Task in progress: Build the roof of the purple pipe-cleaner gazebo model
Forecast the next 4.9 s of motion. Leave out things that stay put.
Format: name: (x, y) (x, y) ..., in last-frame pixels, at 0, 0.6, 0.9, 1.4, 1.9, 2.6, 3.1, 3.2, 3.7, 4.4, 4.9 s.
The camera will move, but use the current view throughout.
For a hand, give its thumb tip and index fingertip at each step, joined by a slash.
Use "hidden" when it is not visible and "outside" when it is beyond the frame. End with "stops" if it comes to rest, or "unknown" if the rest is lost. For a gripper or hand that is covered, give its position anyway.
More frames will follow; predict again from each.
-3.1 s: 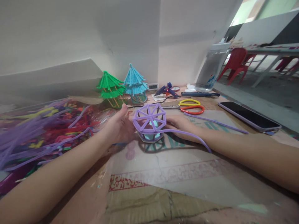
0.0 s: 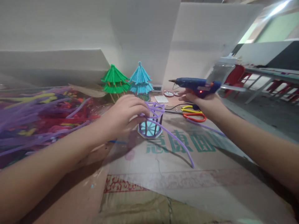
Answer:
blue hot glue gun: (196, 86) (192, 128) (188, 128) (188, 127) (187, 127) (186, 127) (186, 127) (186, 127) (186, 127) (187, 122) (179, 87)
right hand: (182, 94)/(183, 93) (178, 137)/(177, 127) (175, 135)/(177, 130) (175, 135)/(181, 131) (173, 135)/(183, 133) (174, 133)/(183, 131) (174, 133)/(186, 132) (174, 134)/(185, 132) (173, 135)/(183, 132) (177, 128)/(186, 129) (174, 95)/(178, 94)

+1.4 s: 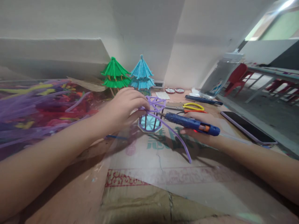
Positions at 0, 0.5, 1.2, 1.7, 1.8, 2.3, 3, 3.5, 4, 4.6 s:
blue hot glue gun: (192, 123) (191, 123) (190, 123) (190, 123) (190, 123) (190, 123) (192, 118) (184, 81) (174, 88) (175, 87)
right hand: (177, 131)/(183, 127) (175, 131)/(185, 129) (176, 129)/(185, 128) (176, 129)/(188, 129) (176, 130)/(187, 128) (175, 131)/(185, 128) (179, 124)/(189, 126) (177, 91)/(181, 90) (173, 95)/(174, 96) (165, 104)/(164, 100)

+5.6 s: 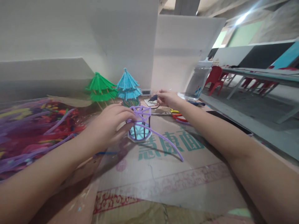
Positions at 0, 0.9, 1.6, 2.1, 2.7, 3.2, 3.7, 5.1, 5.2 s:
left hand: (132, 122)/(137, 121) (134, 122)/(136, 122) (134, 124)/(135, 120) (179, 88)/(169, 96) (162, 105)/(164, 112) (146, 99)/(150, 89) (138, 98)/(129, 109) (143, 106)/(136, 112) (142, 106)/(135, 112)
right hand: (157, 93)/(154, 97) (149, 102)/(147, 103) (181, 55)/(183, 59) (209, 77)/(184, 69) (168, 112)/(154, 93) unknown

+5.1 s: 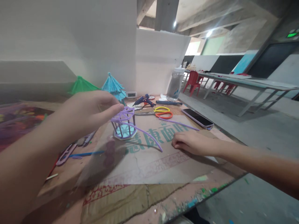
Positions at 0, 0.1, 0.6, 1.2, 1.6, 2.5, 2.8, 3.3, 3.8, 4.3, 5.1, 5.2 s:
left hand: (124, 106)/(120, 112) (124, 107)/(119, 112) (120, 104)/(116, 110) (119, 105)/(116, 109) (126, 126)/(127, 112) (130, 125)/(128, 115) (128, 124)/(128, 116) (127, 125)/(130, 115) (127, 125)/(130, 115) (126, 123)/(129, 117) (126, 120)/(127, 118) (123, 119)/(125, 115)
right hand: (175, 145)/(176, 149) (176, 143)/(179, 147) (205, 168)/(209, 161) (145, 124)/(151, 124) (135, 119)/(142, 121) (136, 119)/(136, 119) (136, 121)/(137, 122) (137, 120)/(138, 120) (137, 116)/(132, 110) (137, 115)/(130, 114) stops

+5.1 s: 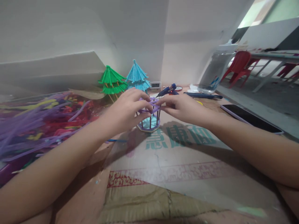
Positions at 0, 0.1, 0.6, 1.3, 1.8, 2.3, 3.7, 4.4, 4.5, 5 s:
left hand: (149, 112)/(151, 111) (146, 111)/(148, 107) (140, 111)/(142, 109) (148, 113)/(151, 107) (149, 112)/(150, 111) (149, 111)/(149, 111) (142, 108)/(142, 108) (149, 113)/(149, 113) (150, 112)/(149, 113) (135, 90)/(133, 98)
right hand: (161, 107)/(154, 108) (162, 107)/(155, 108) (161, 107)/(155, 108) (162, 108)/(154, 107) (162, 108)/(153, 107) (161, 108)/(161, 112) (156, 114)/(163, 120) (165, 111)/(167, 115) (165, 110)/(167, 114) (165, 113)/(168, 114)

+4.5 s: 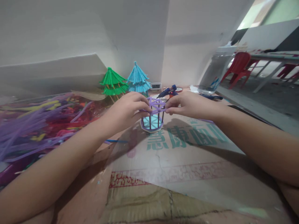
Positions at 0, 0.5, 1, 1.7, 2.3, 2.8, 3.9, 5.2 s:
purple pipe-cleaner gazebo model: (152, 114) (151, 114) (151, 114) (152, 116) (151, 116) (151, 116) (152, 120) (157, 122)
left hand: (151, 113)/(150, 114) (137, 92)/(134, 99) (141, 99)/(135, 105) (144, 106)/(144, 107) (148, 115)/(146, 115) (133, 95)/(132, 101) (148, 123)/(151, 120) (147, 122)/(152, 108)
right hand: (166, 111)/(168, 115) (166, 114)/(169, 115) (167, 110)/(164, 111) (169, 118)/(164, 121) (175, 110)/(172, 112) (181, 103)/(181, 105) (179, 102)/(176, 102) (169, 98)/(171, 94)

